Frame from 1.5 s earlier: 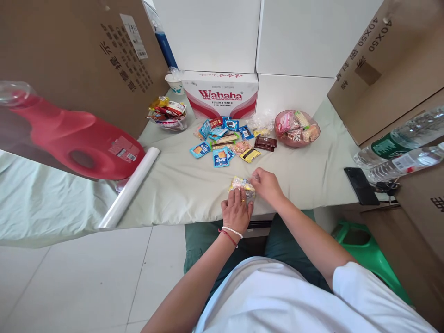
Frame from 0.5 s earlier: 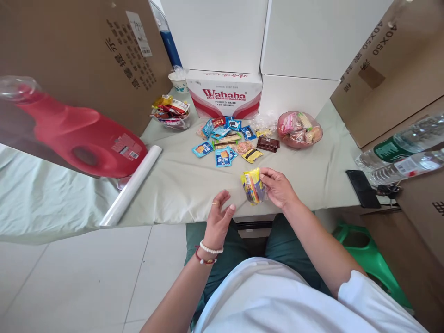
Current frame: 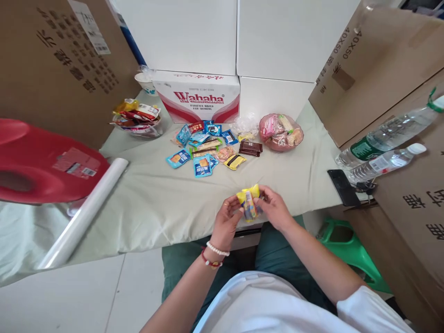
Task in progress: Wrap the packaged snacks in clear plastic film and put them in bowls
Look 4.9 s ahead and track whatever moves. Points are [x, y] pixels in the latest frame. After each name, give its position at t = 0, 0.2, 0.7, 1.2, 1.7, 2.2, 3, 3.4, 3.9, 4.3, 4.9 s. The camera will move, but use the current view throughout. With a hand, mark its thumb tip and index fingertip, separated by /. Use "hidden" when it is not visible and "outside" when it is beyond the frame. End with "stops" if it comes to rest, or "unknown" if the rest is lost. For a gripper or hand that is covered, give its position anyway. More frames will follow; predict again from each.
yellow snack packets in film: [249, 202] [291, 135] [286, 129] [283, 124] stops
clear plastic film sheet: [245, 128] [245, 128] [244, 123] [241, 140] [243, 193] [246, 196] [238, 201] [236, 205] [224, 198] [230, 184] [234, 187]
left hand: [245, 206]/[238, 198] [198, 203]/[197, 198] [181, 212]/[184, 208] [198, 208]/[206, 209] [246, 209]/[237, 204] [234, 200]/[226, 203] [220, 196]/[219, 200] [212, 193]/[215, 196] [187, 199]/[182, 191] [208, 205]/[214, 189] [214, 189]/[224, 187]
right hand: [254, 197]/[253, 188] [292, 128]/[294, 125] [259, 116]/[260, 109] [254, 151]/[253, 150] [257, 196]/[252, 200] [252, 190]/[252, 195] [253, 206]/[251, 210] [246, 187]/[246, 189] [252, 184]/[252, 187] [253, 187]/[252, 189] [252, 191]/[250, 192]

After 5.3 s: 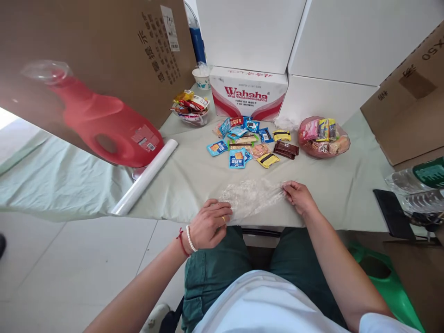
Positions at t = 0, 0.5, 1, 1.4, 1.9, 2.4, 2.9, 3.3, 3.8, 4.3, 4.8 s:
clear plastic film sheet: [251, 197] [246, 202] [246, 203] [246, 203] [254, 204] [261, 204] [259, 205] [257, 206] [253, 206] [261, 207] [254, 197]
left hand: [225, 225]/[230, 227] [227, 206]/[219, 189] [220, 203]/[208, 188] [226, 209]/[232, 213] [228, 198]/[236, 184] [227, 186]/[225, 182] [229, 190]/[231, 184] [226, 193]/[232, 180] [225, 189]/[225, 180] [233, 196]/[228, 182] [225, 192]/[224, 180]
right hand: [281, 185]/[282, 188] [279, 186]/[282, 189] [274, 179]/[275, 169] [260, 196]/[253, 196] [257, 197]/[261, 181] [269, 195]/[268, 193] [267, 204]/[264, 205] [256, 202]/[243, 200] [276, 211]/[271, 214] [292, 213]/[283, 209] [268, 194]/[264, 186]

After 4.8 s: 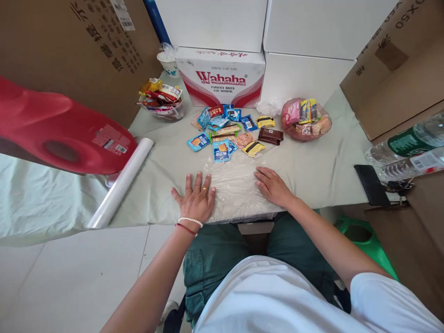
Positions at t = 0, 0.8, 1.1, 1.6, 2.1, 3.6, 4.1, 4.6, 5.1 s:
brown snack bars: [271, 136] [274, 149] [275, 148] [274, 140] [228, 183] [236, 185] [234, 185] [244, 178] [228, 192]
clear plastic film sheet: [237, 190] [229, 193] [229, 193] [229, 193] [229, 193] [231, 197] [229, 200] stops
left hand: [213, 188]/[210, 175] [213, 188]/[206, 174] [213, 187]/[206, 174] [213, 187]/[206, 174] [212, 190]/[204, 177] [198, 222]/[205, 211] [203, 210]/[201, 216] [204, 215]/[207, 201] [198, 221]/[208, 201]
right hand: [257, 183]/[252, 175] [276, 156]/[275, 143] [276, 156]/[278, 145] [272, 150]/[274, 141] [236, 188]/[228, 177] [273, 208]/[265, 207] [239, 192]/[232, 178] [250, 186]/[245, 171] [235, 198]/[231, 186]

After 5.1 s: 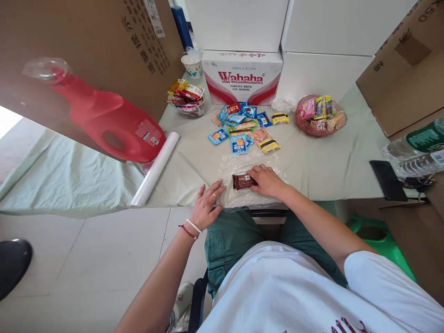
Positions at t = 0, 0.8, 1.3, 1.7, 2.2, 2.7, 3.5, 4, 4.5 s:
clear plastic film sheet: [248, 188] [249, 176] [248, 177] [251, 179] [239, 174] [242, 177] [252, 180] [250, 179] [243, 175]
left hand: [218, 205]/[227, 188] [219, 178]/[219, 187] [202, 184]/[205, 179] [236, 178]/[240, 172] [233, 178]/[237, 178] [231, 166]/[222, 163] [251, 192]/[245, 176] [249, 192]/[247, 177] [237, 203]/[246, 196]
right hand: [251, 187]/[247, 176] [278, 182]/[275, 186] [257, 179]/[253, 169] [255, 163]/[252, 153] [246, 182]/[238, 183] [247, 188]/[237, 186] [265, 179]/[260, 174] [266, 179]/[264, 180] [231, 184]/[235, 175]

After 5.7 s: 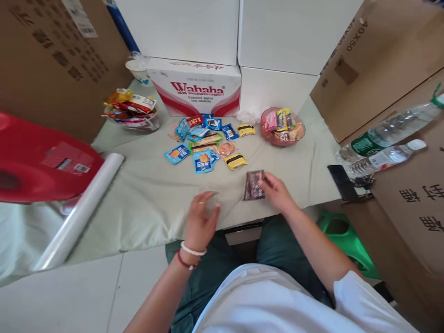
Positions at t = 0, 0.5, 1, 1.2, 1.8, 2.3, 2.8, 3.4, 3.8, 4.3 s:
brown snack bars: [255, 185] [273, 148] [286, 122] [291, 113] [294, 117] stops
clear plastic film sheet: [255, 185] [273, 148] [286, 122] [291, 113] [294, 117] stops
clear plastic film sheet: [248, 117] [248, 117] [248, 117] [248, 117] [248, 117] [257, 105] [237, 199] [244, 203] [243, 204] [240, 219]
left hand: [216, 205]/[214, 196] [188, 206]/[190, 200] [187, 208]/[189, 201] [187, 208]/[190, 203] [187, 196]/[189, 195] [188, 195]/[189, 195] [229, 201]/[225, 200] [239, 215]/[235, 212] [230, 213]/[226, 213] [238, 219]/[233, 213]

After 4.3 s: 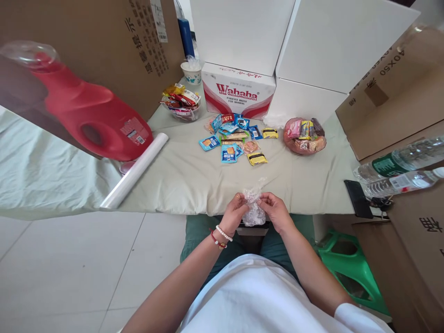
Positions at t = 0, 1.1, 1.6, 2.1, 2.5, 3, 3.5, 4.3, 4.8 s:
clear plastic film sheet: [253, 207] [241, 191] [241, 191] [238, 184] [242, 184] [245, 190] [244, 196] [243, 191] [237, 191]
left hand: [254, 204]/[250, 199] [211, 175]/[212, 180] [217, 179]/[219, 179] [243, 186]/[238, 192] [243, 194]/[238, 199] [244, 195]/[241, 199] [228, 197]/[220, 201] [240, 183]/[234, 175] [211, 171]/[208, 181]
right hand: [256, 200]/[258, 198] [274, 209]/[269, 209] [272, 201]/[269, 194] [259, 207]/[258, 208] [256, 208]/[259, 212] [255, 209]/[256, 212] [259, 199]/[261, 192] [249, 178]/[248, 182] [263, 171]/[265, 176]

